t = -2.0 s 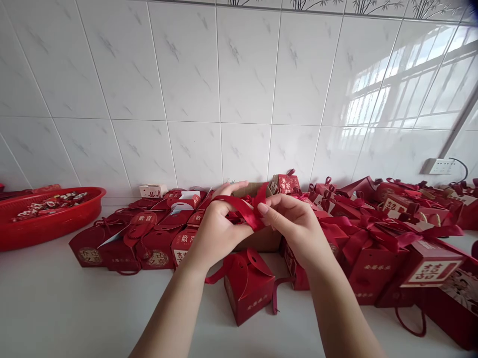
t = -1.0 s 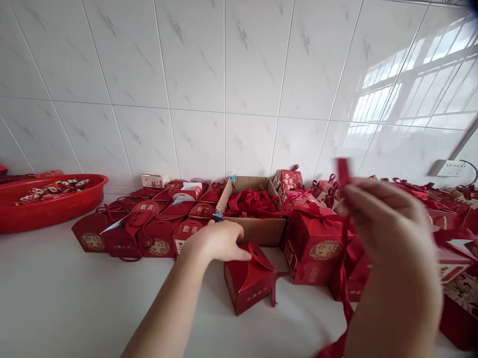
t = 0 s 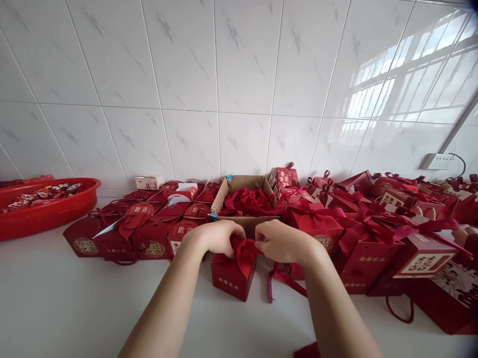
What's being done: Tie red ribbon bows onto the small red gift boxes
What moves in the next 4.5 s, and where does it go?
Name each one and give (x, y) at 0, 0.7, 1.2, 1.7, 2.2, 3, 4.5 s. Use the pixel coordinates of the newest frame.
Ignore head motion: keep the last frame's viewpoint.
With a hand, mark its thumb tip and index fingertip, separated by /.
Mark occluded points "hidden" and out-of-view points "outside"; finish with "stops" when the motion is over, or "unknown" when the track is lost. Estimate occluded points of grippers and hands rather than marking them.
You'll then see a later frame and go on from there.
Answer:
red satin ribbon: (284, 277) (283, 278) (283, 278) (282, 278) (283, 278) (262, 275) (263, 271)
left hand: (231, 259)/(245, 247) (242, 254)/(244, 249) (240, 251)/(243, 250) (244, 252)/(245, 254) (244, 253)/(243, 256) (245, 239)/(244, 244) (222, 242)/(225, 235)
right hand: (261, 249)/(266, 252) (263, 254)/(268, 261) (265, 252)/(268, 261) (264, 254)/(269, 263) (264, 254)/(267, 261) (256, 238)/(249, 240) (269, 201)/(269, 195)

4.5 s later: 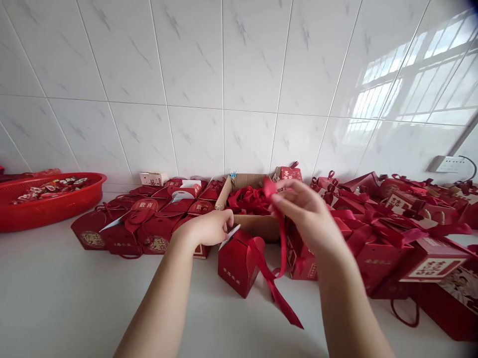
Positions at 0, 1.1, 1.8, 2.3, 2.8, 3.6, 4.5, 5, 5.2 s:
small red gift box: (240, 264) (242, 266) (242, 267) (243, 266) (237, 263) (238, 263) (239, 263) (246, 274) (249, 280)
red satin ribbon: (270, 268) (267, 271) (267, 270) (252, 244) (232, 231) (234, 237) (238, 238) (242, 247) (244, 251)
left hand: (227, 239)/(230, 232) (222, 241)/(229, 236) (228, 230)/(228, 234) (216, 177)/(216, 179) (185, 164)/(192, 165) (178, 167)/(184, 171) (203, 172)/(205, 167) (202, 171)/(200, 164) (204, 171)/(200, 159)
right hand: (276, 199)/(276, 193) (244, 237)/(246, 232) (243, 236)/(244, 233) (278, 252)/(269, 246) (266, 259)/(262, 250) (266, 225)/(263, 224) (282, 195)/(296, 192) (285, 214)/(299, 194) (287, 213)/(297, 194)

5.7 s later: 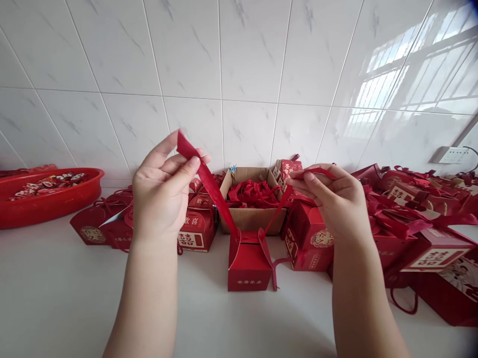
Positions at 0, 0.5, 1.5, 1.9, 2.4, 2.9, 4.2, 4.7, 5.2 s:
small red gift box: (249, 263) (249, 266) (254, 275) (259, 277) (254, 278) (257, 277) stops
red satin ribbon: (247, 239) (249, 242) (255, 248) (256, 248) (254, 249) (257, 248) stops
left hand: (204, 160)/(186, 134) (215, 161)/(196, 173) (242, 177)/(244, 158) (238, 175)/(235, 150) (235, 174)/(232, 149) (238, 176)/(236, 151) (238, 176)/(241, 161) stops
right hand: (307, 175)/(306, 172) (302, 173)/(316, 175) (295, 180)/(298, 155) (296, 180)/(300, 155) (295, 180)/(299, 156) (294, 180)/(298, 157) (295, 179)/(309, 169) (295, 177)/(308, 169) (299, 175)/(310, 169)

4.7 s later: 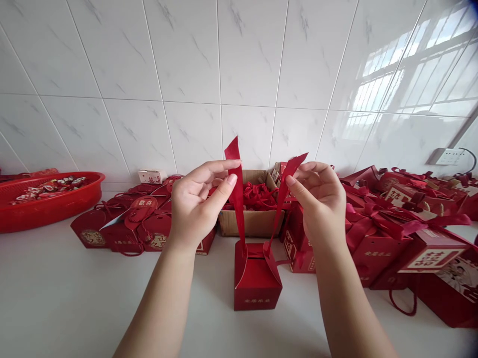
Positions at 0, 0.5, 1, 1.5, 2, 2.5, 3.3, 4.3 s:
red satin ribbon: (255, 251) (256, 251) (256, 250) (267, 204) (259, 203) (264, 204) (261, 209) (258, 204)
left hand: (237, 179)/(239, 165) (238, 180)/(241, 167) (250, 186)/(240, 152) (267, 194)/(260, 189) (265, 195)/(258, 194) (261, 200)/(259, 208) (264, 200)/(263, 212) (240, 203)/(242, 202)
right hand: (290, 180)/(303, 172) (293, 178)/(305, 173) (283, 182)/(282, 174) (269, 194)/(268, 199) (264, 195)/(261, 190) (277, 188)/(270, 188) (269, 210)/(259, 211) (288, 201)/(280, 202)

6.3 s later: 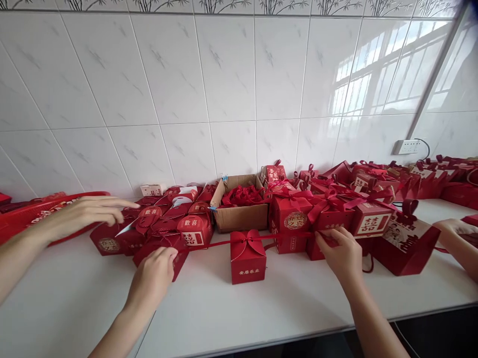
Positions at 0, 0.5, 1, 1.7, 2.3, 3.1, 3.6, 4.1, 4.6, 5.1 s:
small red gift box: (248, 259) (248, 259) (248, 259) (251, 260) (250, 261) (256, 265) stops
red satin ribbon: (247, 240) (248, 245) (248, 245) (251, 241) (251, 246) (257, 243) stops
left hand: (170, 254)/(177, 256) (169, 280)/(183, 278) (180, 283)/(185, 292) (244, 244)/(246, 236) (242, 247)/(245, 246) (248, 252)/(251, 250) (248, 244)/(250, 241) (256, 229)/(255, 234) (253, 228)/(253, 233) (252, 227)/(253, 231)
right hand: (317, 231)/(318, 235) (319, 242)/(322, 248) (318, 249)/(320, 254) (257, 244)/(262, 242) (258, 251)/(270, 254) (263, 240)/(260, 244) (263, 235)/(254, 229) (261, 240)/(264, 235) (260, 240)/(266, 251) (259, 240)/(269, 246)

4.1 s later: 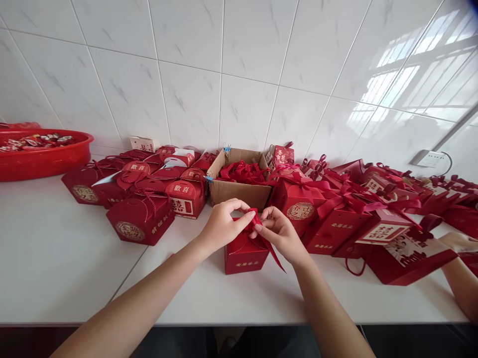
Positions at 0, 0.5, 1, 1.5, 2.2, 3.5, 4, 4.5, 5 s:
left hand: (255, 212)/(252, 216) (252, 210)/(250, 215) (251, 209)/(251, 214) (252, 210)/(252, 214) (247, 225)/(247, 213) (231, 226)/(222, 234) (227, 229)/(228, 234) (256, 219)/(267, 228) (246, 201)/(257, 204)
right hand: (258, 225)/(262, 220) (257, 225)/(261, 238) (256, 224)/(265, 233) (255, 226)/(257, 236) (252, 226)/(251, 229) (251, 230)/(244, 232) (254, 228)/(245, 228) (251, 229)/(249, 236) (249, 225)/(247, 237)

